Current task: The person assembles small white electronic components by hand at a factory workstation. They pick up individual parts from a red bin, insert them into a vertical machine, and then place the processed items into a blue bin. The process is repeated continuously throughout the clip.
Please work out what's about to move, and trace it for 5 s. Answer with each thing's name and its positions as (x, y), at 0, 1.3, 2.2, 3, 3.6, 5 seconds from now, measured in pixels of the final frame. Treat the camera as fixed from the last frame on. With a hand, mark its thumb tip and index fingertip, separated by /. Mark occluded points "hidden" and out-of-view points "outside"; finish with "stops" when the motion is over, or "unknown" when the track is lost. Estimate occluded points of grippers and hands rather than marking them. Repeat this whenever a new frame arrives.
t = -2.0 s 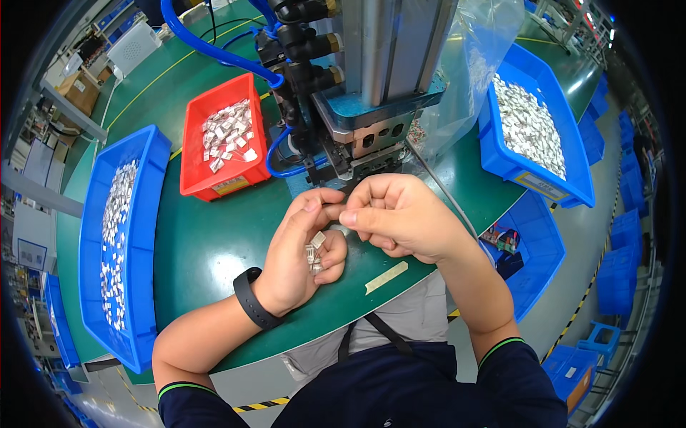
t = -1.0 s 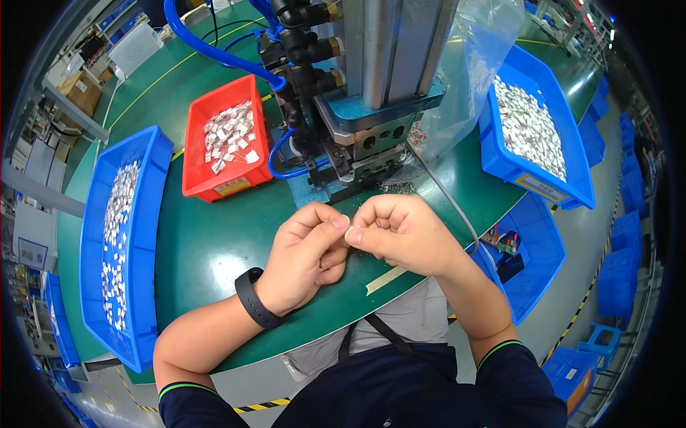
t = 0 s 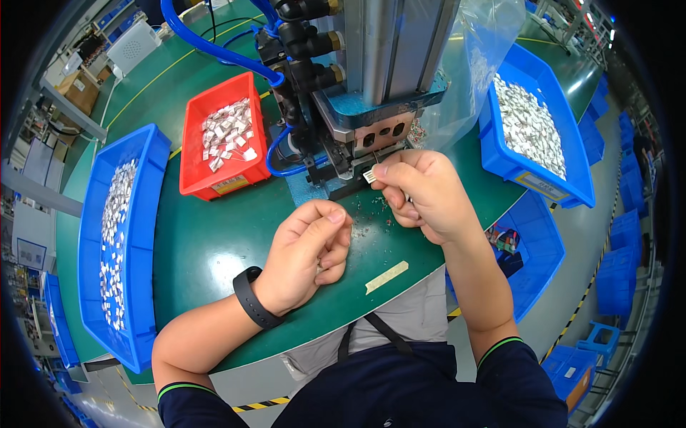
handful of small white components: hidden hidden (318, 266) (319, 264) (314, 252) (315, 263)
handful of small white components: (409, 200) (384, 226) (434, 217) (377, 244) hidden (384, 215)
small white component with wire leads: (370, 175) (358, 219) hidden hidden hidden hidden
left hand: (335, 213)/(342, 222) (333, 213)/(338, 214) (329, 209)/(338, 213) (324, 208)/(336, 204) (318, 202)/(338, 201) (319, 197)/(349, 210)
right hand: (380, 167)/(380, 184) (356, 205)/(361, 212) (403, 206)/(394, 178) (347, 240)/(345, 230) (328, 271)/(334, 264) (342, 219)/(343, 219)

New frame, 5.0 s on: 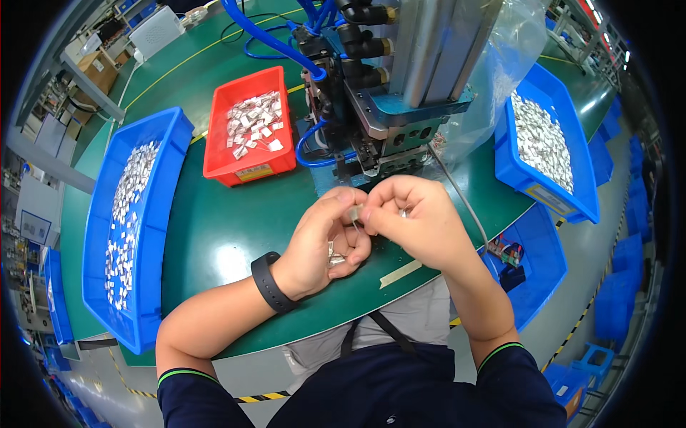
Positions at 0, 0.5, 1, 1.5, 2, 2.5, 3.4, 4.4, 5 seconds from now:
handful of small white components: (404, 213) hidden hidden hidden hidden hidden hidden hidden (400, 230)
small white component with wire leads: (355, 213) (380, 227) (384, 223) (398, 184) (391, 173) (391, 173) (370, 224) (386, 235) hidden
left hand: (345, 191)/(371, 206) (363, 218)/(367, 227) (363, 213)/(369, 218) (357, 206)/(368, 212) (353, 206)/(366, 214) (353, 206)/(366, 214) (363, 210)/(368, 208) (372, 222)/(384, 215) (333, 188)/(366, 195)
right hand: (365, 214)/(365, 214) (381, 219)/(381, 229) (394, 218)/(390, 230) (412, 184)/(405, 199) (406, 171)/(398, 189) (405, 171)/(398, 190) (378, 221)/(380, 233) (391, 222)/(391, 231) (365, 242)/(358, 239)

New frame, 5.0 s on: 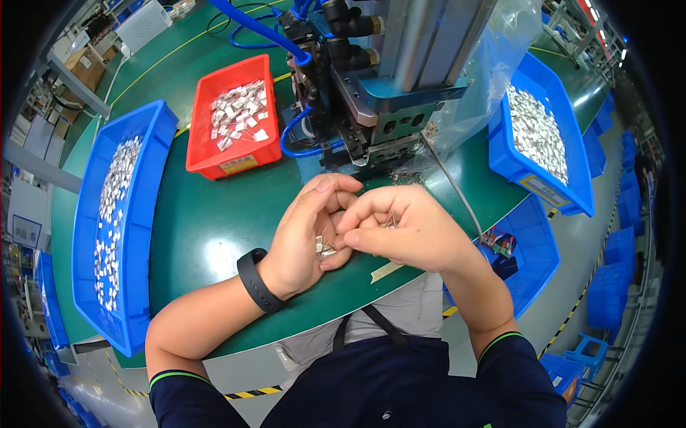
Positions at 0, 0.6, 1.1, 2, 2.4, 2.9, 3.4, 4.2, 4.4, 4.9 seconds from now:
handful of small white components: (390, 223) (407, 191) (415, 189) (427, 186) (427, 186) hidden hidden (428, 187) stops
small white component with wire leads: hidden (359, 219) (360, 201) (395, 163) (395, 160) (372, 208) (372, 204) (403, 154) stops
left hand: (320, 178)/(354, 186) (343, 190)/(359, 199) (343, 194)/(350, 192) (332, 185)/(341, 215) (334, 186)/(341, 216) (352, 199)/(364, 200) (350, 197)/(359, 200) (342, 192)/(347, 194) unknown
right hand: (354, 235)/(346, 232) (367, 194)/(366, 200) (361, 209)/(364, 215) (404, 157)/(410, 176) (404, 155)/(409, 175) (380, 200)/(388, 216) (371, 206)/(374, 221) (412, 151)/(409, 170) unknown

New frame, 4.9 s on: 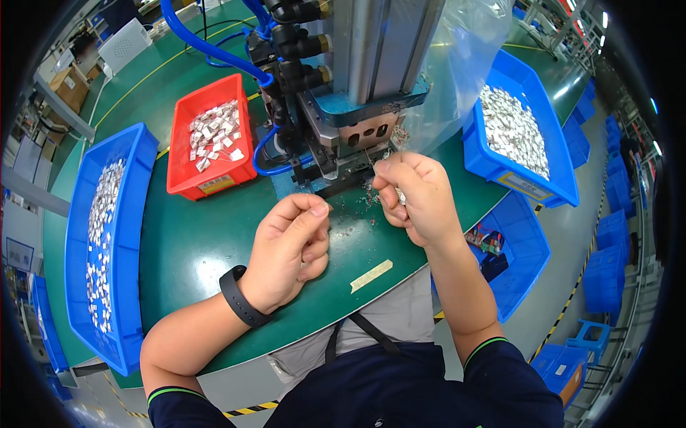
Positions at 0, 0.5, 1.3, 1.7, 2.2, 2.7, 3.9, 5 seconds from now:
handful of small white components: (401, 197) (380, 218) (343, 252) (384, 197) (394, 197) (404, 197) hidden (333, 258)
small white component with wire leads: (373, 167) (345, 216) hidden hidden hidden hidden hidden hidden
small white component with wire leads: hidden hidden hidden (349, 222) (336, 220) (370, 177) (345, 217) hidden
left hand: (317, 208)/(323, 209) (325, 211)/(334, 212) (301, 198)/(324, 204) (333, 217)/(338, 217) (323, 211)/(327, 216) (316, 206)/(318, 214) (327, 214)/(334, 213) (297, 196)/(322, 204)
right hand: (382, 164)/(379, 182) (349, 213)/(355, 228) (312, 260)/(311, 254) (345, 199)/(345, 206) (343, 216)/(346, 227) (380, 171)/(387, 187) (350, 209)/(359, 223) (309, 259)/(313, 252)

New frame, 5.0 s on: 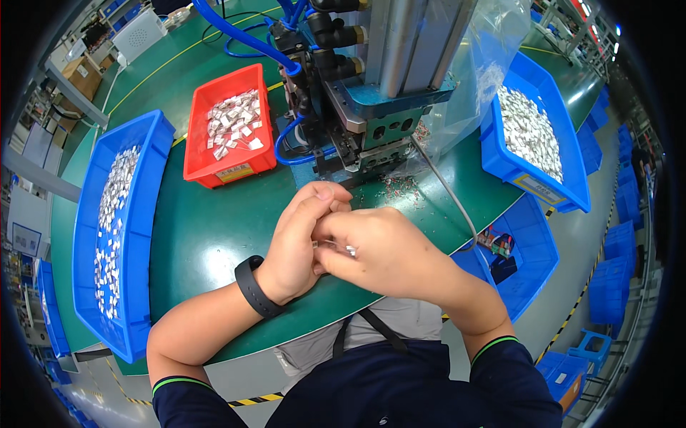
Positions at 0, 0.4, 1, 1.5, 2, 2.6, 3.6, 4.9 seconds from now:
handful of small white components: (350, 250) (369, 236) (396, 214) (418, 195) (412, 192) (406, 201) hidden (410, 195)
small white component with wire leads: hidden (346, 198) (354, 229) (388, 172) (383, 168) (381, 186) hidden hidden
small white component with wire leads: hidden hidden hidden hidden hidden hidden (327, 235) (383, 167)
left hand: (317, 187)/(341, 196) (344, 202)/(354, 205) (340, 198)/(343, 215) (351, 215)/(331, 212) (352, 216)/(331, 211) (349, 217)/(332, 209) (296, 195)/(295, 184) (305, 193)/(317, 208)
right hand: (327, 251)/(331, 244) (358, 197)/(351, 198) (359, 217)/(361, 229) (396, 164)/(395, 179) (392, 160)/(391, 176) (385, 171)/(383, 183) (334, 232)/(339, 243) (394, 158)/(395, 175)

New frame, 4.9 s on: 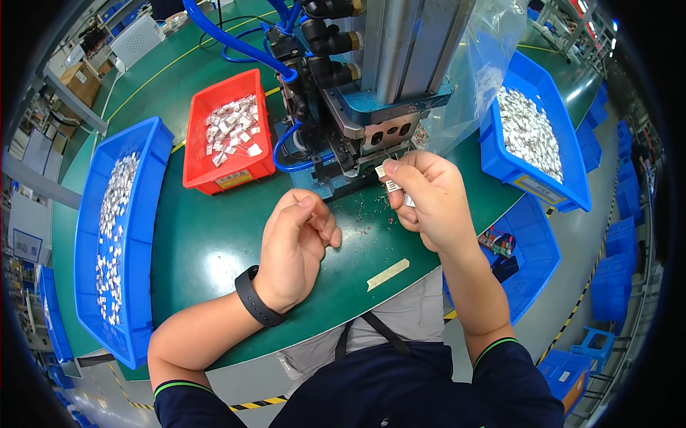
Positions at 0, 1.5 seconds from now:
handful of small white components: (408, 199) (437, 246)
small white component with wire leads: (382, 171) (420, 235)
left hand: (304, 200)/(316, 213) (296, 189)/(332, 193)
right hand: (392, 162)/(393, 179) (431, 219)/(429, 227)

